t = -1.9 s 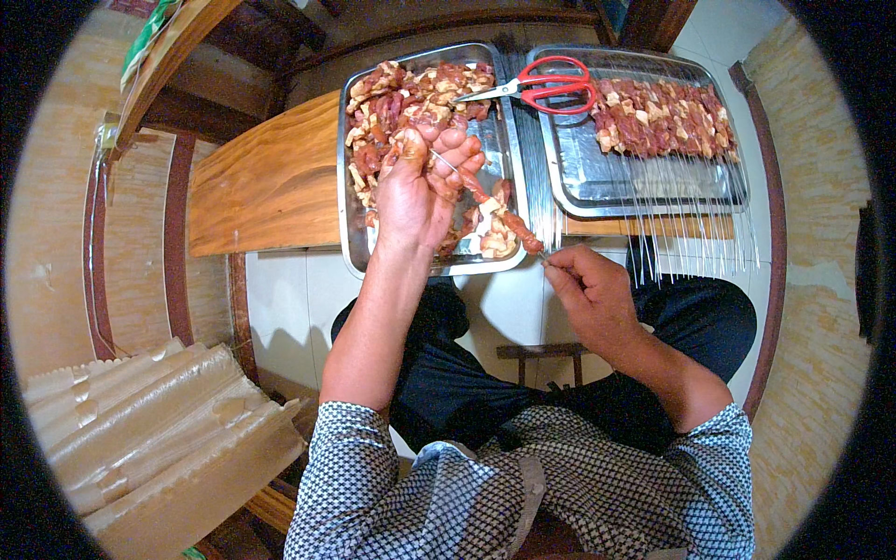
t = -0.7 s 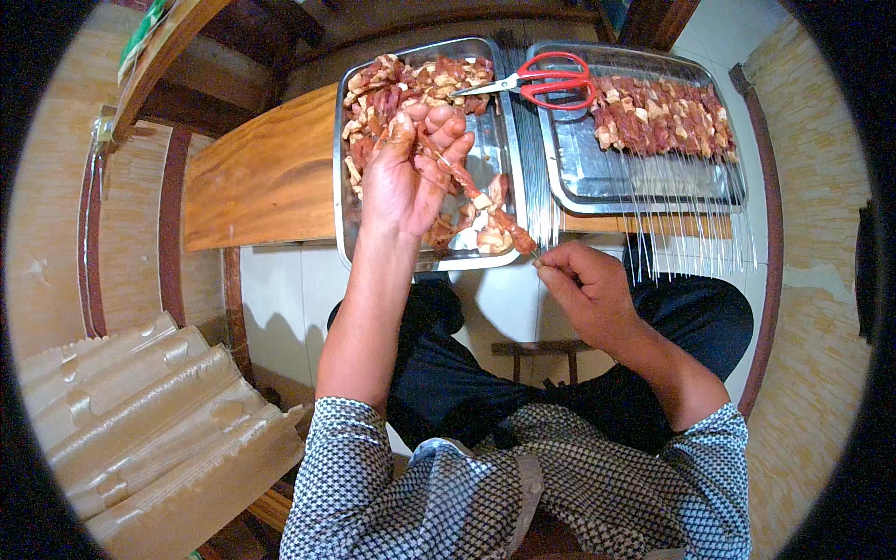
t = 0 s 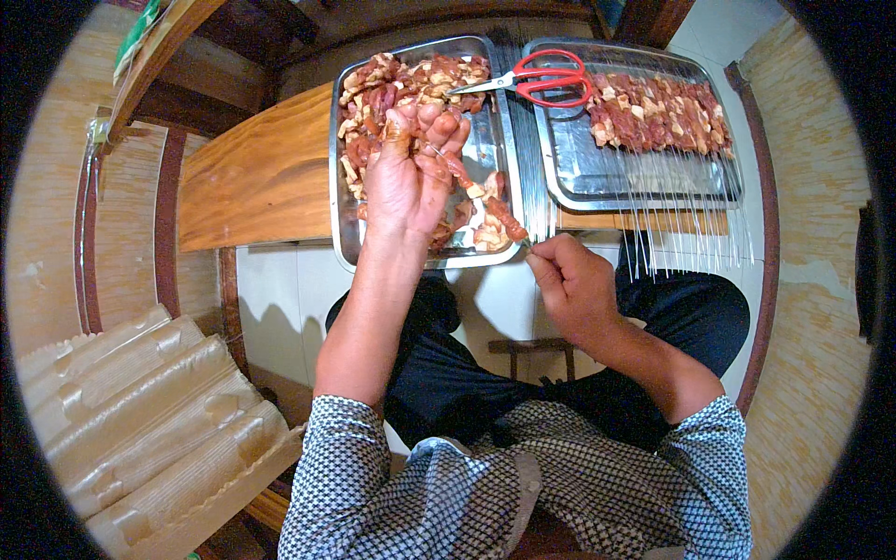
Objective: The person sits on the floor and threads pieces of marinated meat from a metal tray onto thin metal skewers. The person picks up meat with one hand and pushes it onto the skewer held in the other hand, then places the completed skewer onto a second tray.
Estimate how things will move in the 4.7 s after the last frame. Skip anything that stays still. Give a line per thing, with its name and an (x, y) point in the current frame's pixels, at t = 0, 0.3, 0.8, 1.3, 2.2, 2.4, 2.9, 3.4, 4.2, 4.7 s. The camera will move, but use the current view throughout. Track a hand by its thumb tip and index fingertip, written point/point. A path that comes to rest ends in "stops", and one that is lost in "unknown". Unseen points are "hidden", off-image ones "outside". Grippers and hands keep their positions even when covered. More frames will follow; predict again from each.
metal skewer loaded with meat: (487, 202) (485, 198) (487, 188) (508, 169) (499, 175) (494, 177) (497, 190) (642, 133) (659, 115) (717, 134)
red marinated meat chunk: (403, 125) (406, 123) (427, 128) (458, 130) (439, 136) (445, 134) (450, 141) (622, 93) (647, 83) (709, 102)
left hand: (386, 113)/(409, 114) (394, 111)/(421, 115) (426, 115)/(454, 115) (464, 130)/(476, 128) (448, 128)/(458, 131) (442, 125)/(453, 133) (443, 131)/(457, 132) (447, 130)/(461, 130) (419, 128)/(432, 127) (414, 127)/(428, 123)
right hand: (534, 260)/(540, 258) (527, 254)/(537, 253) (526, 245)/(532, 245) (542, 224)/(540, 231) (533, 238)/(539, 239) (532, 238)/(534, 239) (532, 247)/(541, 244) (654, 191)/(655, 198) (671, 154)/(676, 159) (723, 174)/(727, 180)

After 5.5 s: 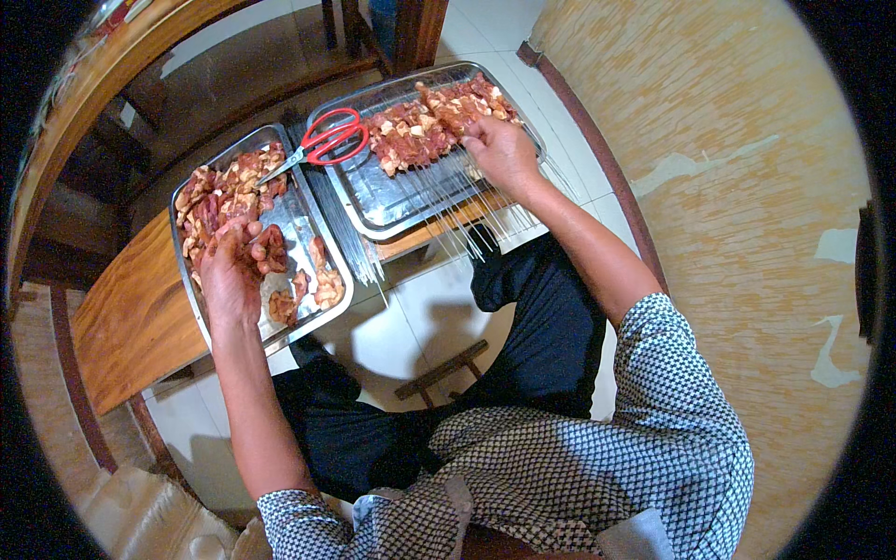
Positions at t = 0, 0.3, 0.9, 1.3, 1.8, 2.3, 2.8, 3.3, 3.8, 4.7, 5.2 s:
metal skewer loaded with meat: (448, 119) (432, 130) hidden hidden hidden hidden hidden hidden hidden hidden hidden
thin metal skewer: hidden hidden hidden (373, 274) (400, 286) (412, 355) (396, 324) (360, 325) (361, 307) (326, 239) (326, 192)
left hand: (235, 226)/(243, 219) (234, 223)/(245, 218) (203, 239)/(211, 228) (199, 254)/(209, 246) (204, 252)/(213, 245) (241, 244)/(247, 242) (314, 252)/(316, 245) (255, 252)/(265, 245) (202, 257)/(218, 261) (259, 256)/(260, 258) (283, 286)/(280, 282)
right hand: (471, 141)/(478, 141) (448, 152)/(457, 151) (412, 308)/(419, 301) (384, 275)/(387, 278) (425, 324)/(428, 331) (479, 402)/(480, 396) (452, 352)/(451, 348) (425, 363)/(426, 356) (431, 361)/(431, 354) (356, 253)/(353, 257) (357, 221)/(358, 237)

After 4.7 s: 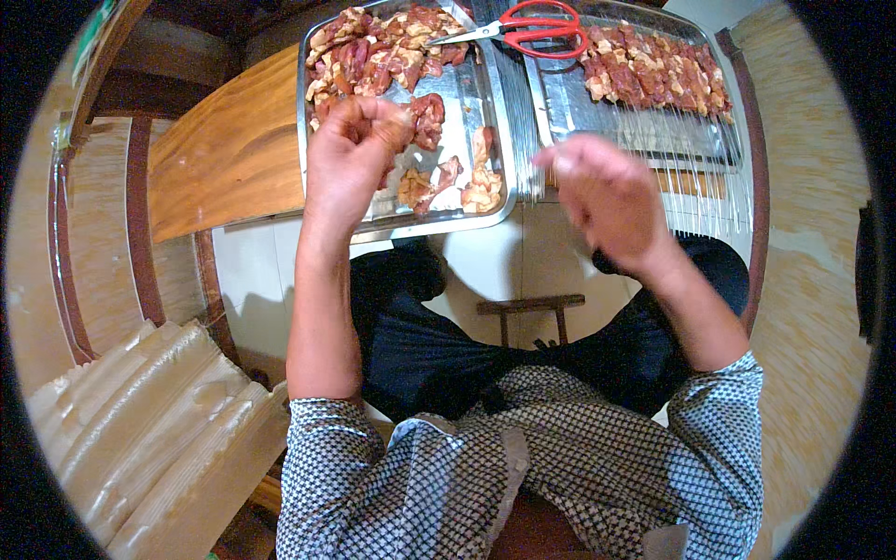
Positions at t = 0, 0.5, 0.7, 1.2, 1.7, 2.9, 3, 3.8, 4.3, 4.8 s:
thin metal skewer: (515, 137) (538, 84) (526, 89) (493, 111) (493, 116) (470, 139) (470, 139) (477, 144) (477, 133) (475, 130)
meat strip with fatty end: hidden hidden (400, 121) (381, 90) (348, 85) (364, 86) (365, 85) (378, 79) (400, 75) (391, 74)
left hand: (415, 123)/(414, 125) (424, 164)/(421, 158) (402, 110)/(409, 118) (376, 85)/(391, 77) (351, 77)/(361, 70) (375, 79)/(378, 52) (375, 79)/(380, 51) (376, 65)/(396, 55) (408, 64)/(421, 50) (368, 63)/(395, 60)
right hand: (550, 172)/(537, 172) (568, 136)/(555, 154) (563, 145)/(544, 158) (540, 160)/(542, 182) (539, 168)/(549, 195) (527, 187)/(532, 193) (527, 187)/(532, 193) (527, 183)/(534, 187) (525, 171)/(528, 181) (526, 173)/(530, 185)

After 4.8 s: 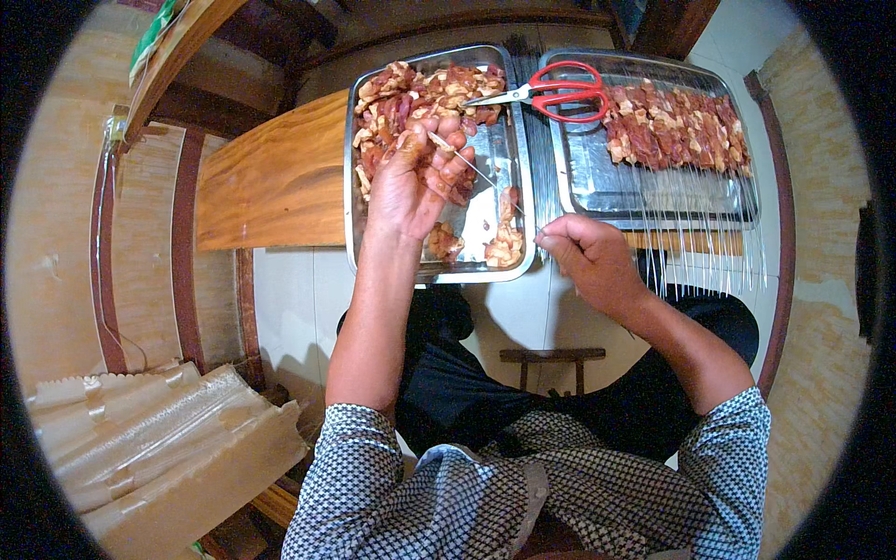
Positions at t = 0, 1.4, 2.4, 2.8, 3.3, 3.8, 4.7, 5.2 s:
meat strip with fatty end: (428, 139) (430, 133) (433, 136) (437, 140) (459, 147) (450, 141) stops
left hand: (407, 127)/(432, 125) (412, 123)/(450, 117) (428, 129)/(450, 127) (431, 128)/(459, 126) (457, 142)/(478, 143) (422, 126)/(451, 121) (429, 122)/(451, 122) (431, 122)/(455, 123)

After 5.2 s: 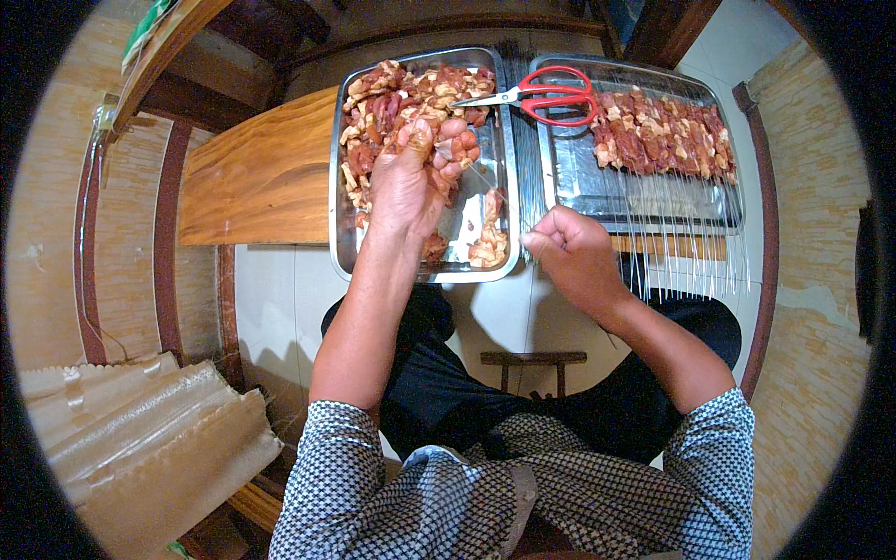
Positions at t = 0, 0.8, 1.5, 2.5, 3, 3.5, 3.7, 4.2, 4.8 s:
thin metal skewer: (500, 195) (502, 180) (501, 181) (494, 176) (525, 166) (543, 165) (534, 168) stops
meat strip with fatty end: (435, 139) (449, 138) (470, 145) (470, 155) (520, 157) (544, 164) (532, 167) stops
small fatty meat piece: hidden hidden hidden hidden hidden (407, 200) (413, 201) (385, 196) (400, 205)
left hand: (421, 121)/(446, 123) (443, 130)/(458, 126) (482, 156)/(488, 157) (494, 170)/(496, 174) (452, 159)/(456, 166) (393, 209)/(390, 201) (409, 213)/(396, 198) (386, 195)/(389, 190) (392, 211)/(394, 204)
right hand: (531, 239)/(541, 243) (526, 217)/(530, 228) (525, 218)/(534, 225) (526, 218)/(533, 222) (555, 210)/(552, 219) (581, 226)/(581, 234) (569, 229)/(571, 236) stops

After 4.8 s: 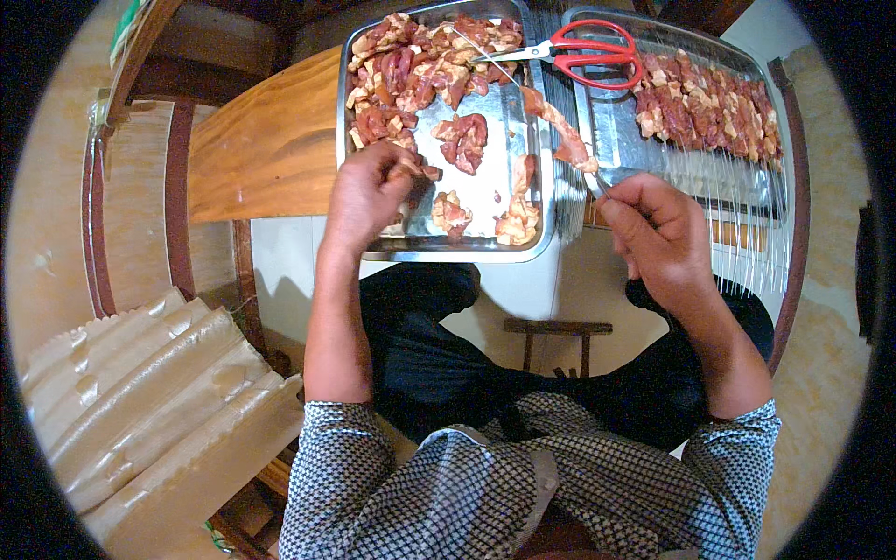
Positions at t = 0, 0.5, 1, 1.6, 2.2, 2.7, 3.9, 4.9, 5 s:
thin metal skewer: (567, 137) (555, 144) (573, 133) (566, 141) (543, 172) (545, 170) (536, 183) stops
meat strip with fatty end: (560, 130) (548, 136) (567, 127) (558, 128) (536, 165) (541, 165) (533, 181) (531, 175) (527, 175)
small fatty meat piece: (416, 168) (397, 141) (417, 148) (431, 126) (403, 97) (418, 106) (407, 93) (424, 87) (423, 84)
left hand: (407, 175)/(409, 168) (400, 142)/(408, 124) (410, 154)/(437, 134) (425, 139)/(445, 106) (403, 107)/(407, 65) (427, 114)/(432, 86) (407, 88)/(440, 87) (420, 80)/(451, 82) (423, 80)/(449, 81)
right hand: (605, 211)/(603, 213) (597, 208)/(596, 221) (610, 202)/(607, 214) (607, 209)/(607, 213) (594, 234)/(598, 229) (595, 233)/(599, 233) (588, 243)/(594, 240) (578, 235)/(585, 237) (574, 239)/(581, 237)

